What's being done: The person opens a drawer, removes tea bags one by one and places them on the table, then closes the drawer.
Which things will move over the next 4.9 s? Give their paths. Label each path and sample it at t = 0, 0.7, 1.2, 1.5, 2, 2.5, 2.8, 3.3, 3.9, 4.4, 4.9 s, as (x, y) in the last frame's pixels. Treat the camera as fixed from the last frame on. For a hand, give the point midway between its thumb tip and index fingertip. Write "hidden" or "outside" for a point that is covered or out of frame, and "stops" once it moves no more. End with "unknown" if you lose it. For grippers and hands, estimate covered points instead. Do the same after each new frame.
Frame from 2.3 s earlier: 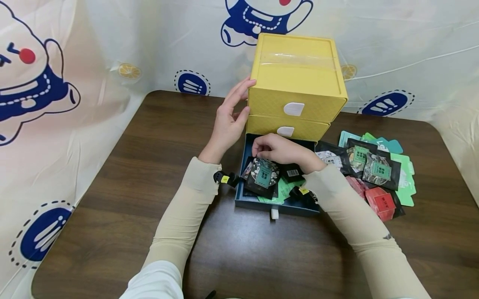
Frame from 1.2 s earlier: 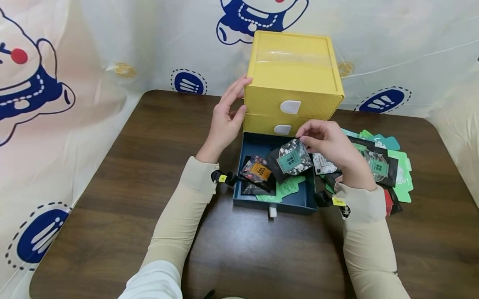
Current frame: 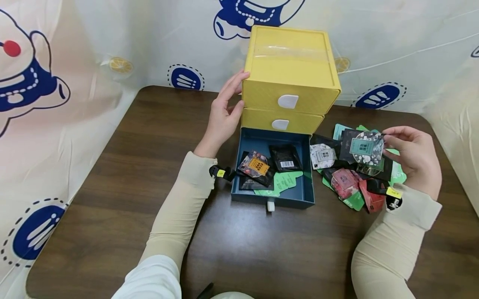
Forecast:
black tea bag with teal label and white flower print: (362, 147) (349, 153) (339, 156) stops
right hand: (378, 133) (361, 142) (362, 137) (357, 130) (322, 124) (283, 128) (258, 138) (240, 152) (244, 158) stops

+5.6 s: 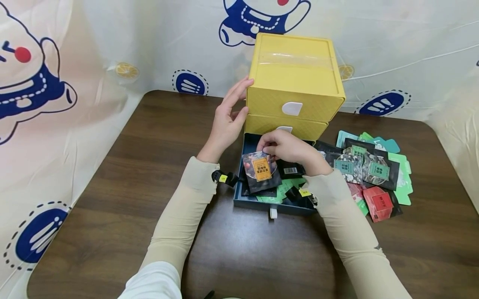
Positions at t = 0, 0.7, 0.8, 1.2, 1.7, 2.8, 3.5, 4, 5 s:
black tea bag with orange label: (261, 171) (278, 163) (282, 161) (300, 155) (324, 152) (354, 161) stops
right hand: (255, 151) (279, 144) (283, 143) (304, 138) (331, 135) (364, 149) (356, 133) (320, 127) (242, 148)

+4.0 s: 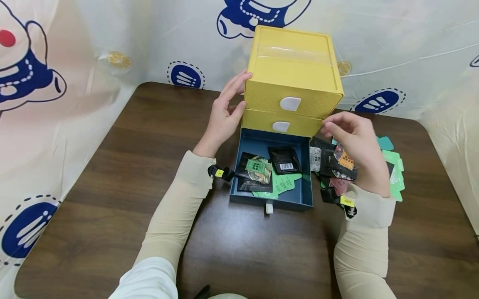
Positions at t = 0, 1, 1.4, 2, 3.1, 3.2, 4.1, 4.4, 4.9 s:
black tea bag with green label: (254, 167) (254, 167) (254, 167) (260, 175) (260, 168) (260, 167) (273, 160) (288, 161) (318, 150)
right hand: (319, 123) (239, 144) (238, 154) (238, 159) (245, 151) (245, 150) (256, 138) (273, 138) (310, 127)

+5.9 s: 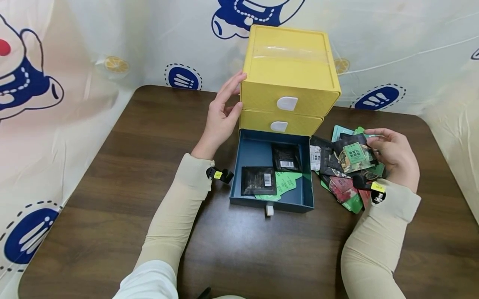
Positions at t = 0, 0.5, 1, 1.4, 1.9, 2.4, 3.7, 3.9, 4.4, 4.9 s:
black tea bag with barcode: (258, 180) (258, 180) (258, 180) (258, 180) (258, 180) (258, 180) (247, 176) (247, 174) (250, 176) (249, 170)
right hand: (361, 136) (358, 137) (359, 124) (311, 121) (257, 146) (244, 167) (245, 161) (242, 156) (247, 159) (252, 151)

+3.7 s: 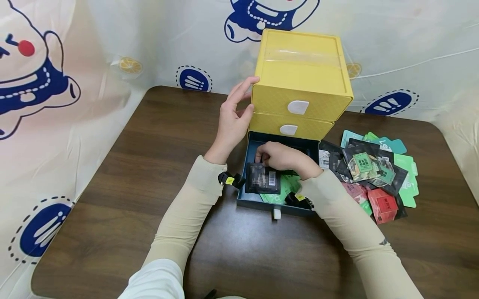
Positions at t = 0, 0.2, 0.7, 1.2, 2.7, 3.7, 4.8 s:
black tea bag with barcode: (263, 179) (263, 177) (266, 179) (269, 171) (359, 149) (387, 170) hidden
right hand: (254, 163) (252, 158) (256, 161) (262, 154) (365, 137) (389, 154) (330, 136)

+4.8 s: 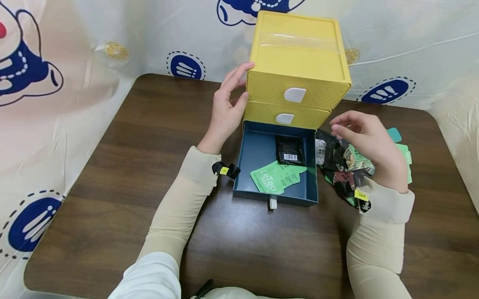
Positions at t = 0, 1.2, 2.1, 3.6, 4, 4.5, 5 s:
light green tea pouch: (276, 177) (276, 177) (275, 178) (271, 147) (280, 139) (304, 130) (338, 125)
right hand: (326, 126) (252, 164) (255, 166) (267, 130) (283, 121) (312, 113) (353, 109)

